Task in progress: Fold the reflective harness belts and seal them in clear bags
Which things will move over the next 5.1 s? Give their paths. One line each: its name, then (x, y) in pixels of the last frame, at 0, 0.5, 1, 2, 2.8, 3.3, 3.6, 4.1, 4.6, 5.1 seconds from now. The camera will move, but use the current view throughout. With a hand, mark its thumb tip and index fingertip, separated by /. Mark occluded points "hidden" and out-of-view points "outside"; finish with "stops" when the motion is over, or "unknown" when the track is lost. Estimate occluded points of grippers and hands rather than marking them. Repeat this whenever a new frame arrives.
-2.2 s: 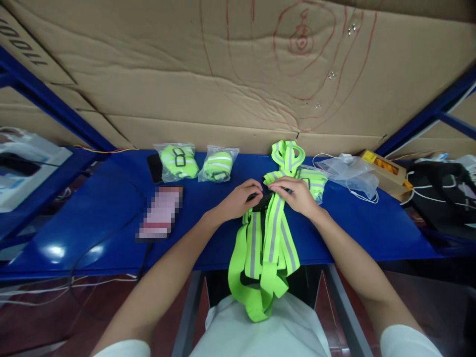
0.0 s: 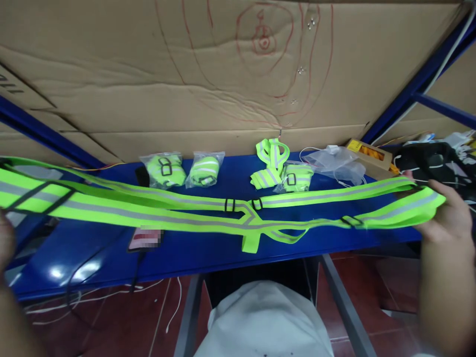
neon green reflective harness belt: (245, 216) (251, 217) (262, 218) (250, 226) (252, 223) (258, 218) (260, 220) (259, 214) (257, 219) (255, 217)

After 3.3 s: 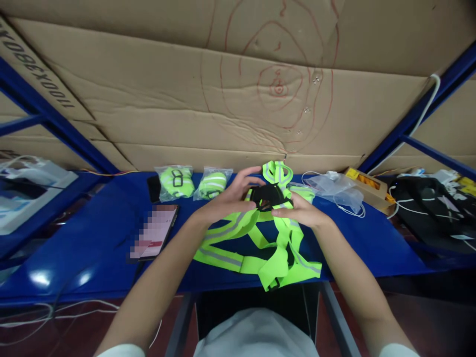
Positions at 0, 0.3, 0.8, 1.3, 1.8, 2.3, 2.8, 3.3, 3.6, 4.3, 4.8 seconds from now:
neon green reflective harness belt: (264, 236) (265, 238) (265, 232) (262, 237) (260, 235) (260, 233) (254, 235) (251, 237) (249, 237) (247, 233) (251, 229)
left hand: (261, 207)/(264, 173) (268, 215)/(263, 193) (264, 214)/(264, 180) (266, 210)/(263, 202) (269, 215)/(268, 198) (262, 205)/(260, 198) (263, 203)/(261, 184) (264, 206)/(263, 199) (268, 214)/(266, 196) (272, 209)/(271, 198) (267, 208)/(264, 202)
right hand: (269, 215)/(263, 202) (269, 210)/(268, 203) (283, 209)/(276, 203) (267, 209)/(262, 206) (269, 202)/(262, 203) (264, 205)/(258, 205) (259, 205)/(248, 203) (260, 206)/(249, 200) (257, 203)/(250, 185) (254, 185)/(265, 194) (255, 182)/(255, 188)

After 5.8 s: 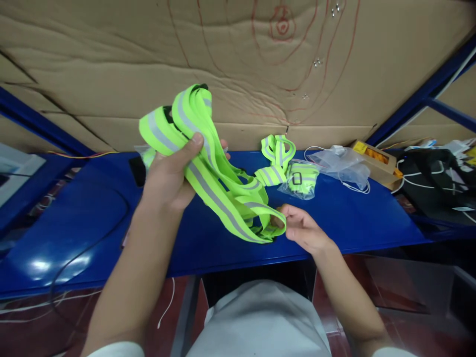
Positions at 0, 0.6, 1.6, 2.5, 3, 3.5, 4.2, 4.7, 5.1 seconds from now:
neon green reflective harness belt: (212, 164) (221, 167) (255, 207) (247, 197) (251, 184) (254, 184) (240, 177) (238, 175) (239, 187)
left hand: (204, 134)/(207, 134) (232, 149)/(230, 143) (268, 196)/(274, 187) (246, 177)/(246, 173) (269, 199)/(269, 190) (269, 190)/(266, 181) (246, 164)/(232, 161) (229, 153)/(224, 151) (244, 163)/(233, 156)
right hand: (282, 234)/(281, 226) (288, 201)/(285, 184) (235, 167)/(268, 169) (231, 172)/(236, 167) (241, 147)/(249, 162) (245, 150)/(251, 159) (258, 162)/(254, 170) (263, 174)/(263, 175) (242, 200)/(245, 203)

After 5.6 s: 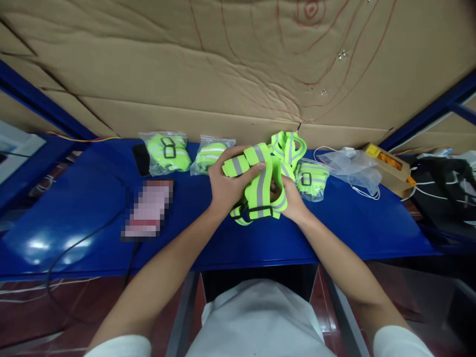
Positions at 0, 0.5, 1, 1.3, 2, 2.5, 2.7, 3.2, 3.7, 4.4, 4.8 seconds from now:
neon green reflective harness belt: (257, 183) (256, 189) (253, 182) (250, 175) (257, 179) (257, 184) (256, 187) (259, 181) (259, 187) (261, 186) (264, 185)
left hand: (264, 166)/(253, 152) (263, 166)/(253, 151) (255, 154)/(246, 154) (255, 156)/(242, 148) (258, 156)/(250, 155) (262, 160)/(253, 157) (267, 168)/(256, 161) (259, 157)/(251, 157) (259, 156)/(251, 159) (269, 173)/(258, 162) (276, 185)/(261, 151)

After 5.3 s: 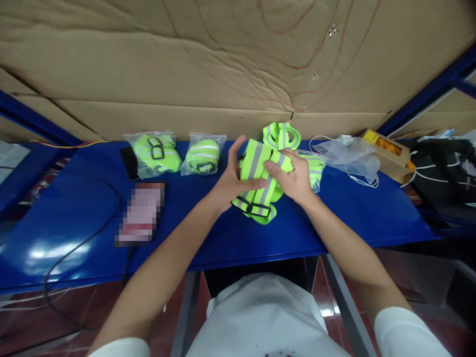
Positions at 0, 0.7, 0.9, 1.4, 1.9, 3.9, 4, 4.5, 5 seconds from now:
neon green reflective harness belt: (260, 178) (259, 189) (263, 184) (264, 182) (257, 191) (265, 193) (255, 184) (248, 182) (256, 178)
left hand: (269, 186)/(252, 143) (275, 193)/(271, 178) (280, 202)/(279, 186) (274, 211)/(274, 195) (277, 208)/(274, 200) (279, 204)/(272, 185) (272, 187)/(263, 175) (247, 159)/(245, 166) (273, 189)/(259, 159)
right hand: (260, 164)/(265, 165) (244, 179)/(247, 161) (251, 167)/(258, 158) (265, 156)/(258, 164) (254, 184)/(250, 165) unknown

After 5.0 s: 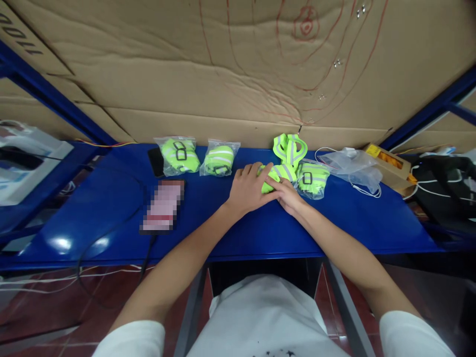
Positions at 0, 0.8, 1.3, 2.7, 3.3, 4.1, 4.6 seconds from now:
neon green reflective harness belt: (266, 180) (253, 171) (271, 186) (260, 171) (262, 175) (247, 159) (269, 169)
clear plastic bag: hidden (346, 163) (295, 146) (258, 136) (258, 137) (251, 155) (277, 165)
left hand: (281, 191)/(269, 164) (263, 168)/(267, 164) (276, 183)/(278, 175) (263, 163)/(255, 160) (259, 159)/(264, 161) (274, 172)/(278, 169) (275, 181)/(264, 164)
right hand: (263, 175)/(261, 178) (333, 157)/(337, 153) (298, 161)/(289, 154) (269, 171)/(267, 167) (267, 176)/(267, 170) (280, 171)/(278, 163) (288, 163)/(289, 169)

